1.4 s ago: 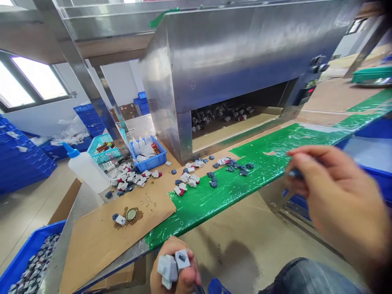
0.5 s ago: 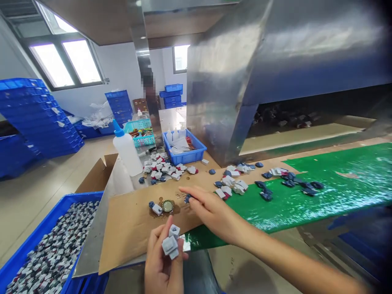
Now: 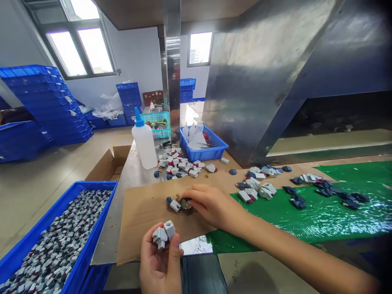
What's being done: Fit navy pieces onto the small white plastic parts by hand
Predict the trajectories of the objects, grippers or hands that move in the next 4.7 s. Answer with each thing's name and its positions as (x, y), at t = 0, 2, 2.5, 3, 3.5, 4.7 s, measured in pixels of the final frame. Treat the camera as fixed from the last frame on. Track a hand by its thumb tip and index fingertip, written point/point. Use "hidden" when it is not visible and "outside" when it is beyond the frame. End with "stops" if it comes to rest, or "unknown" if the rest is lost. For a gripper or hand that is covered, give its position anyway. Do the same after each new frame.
small white plastic part: (164, 234) outside outside outside outside outside
navy plastic piece: (184, 203) outside outside outside outside outside
left hand: (178, 230)/(161, 226) outside outside outside outside outside
right hand: (192, 198)/(182, 197) outside outside outside/(354, 278) outside/(348, 274) outside/(351, 274)

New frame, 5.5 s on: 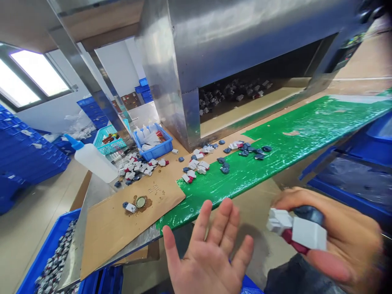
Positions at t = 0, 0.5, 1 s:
small white plastic part: (298, 230) (250, 288) outside
navy plastic piece: (309, 215) (260, 270) outside
left hand: (165, 221)/(208, 199) (192, 279)/(235, 226) (210, 265)/(252, 262)
right hand: (338, 263)/(283, 217) (247, 272)/(242, 269) (234, 279)/(226, 283)

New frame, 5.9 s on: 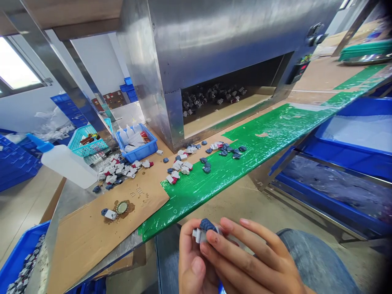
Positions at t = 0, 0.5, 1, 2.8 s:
small white plastic part: (201, 235) (198, 239) (196, 242) (200, 246)
navy plastic piece: (208, 226) (203, 234) (203, 239) (201, 243)
right hand: (226, 263)/(204, 253) (224, 274)/(206, 267) (225, 277)/(205, 268) (229, 285)/(204, 271)

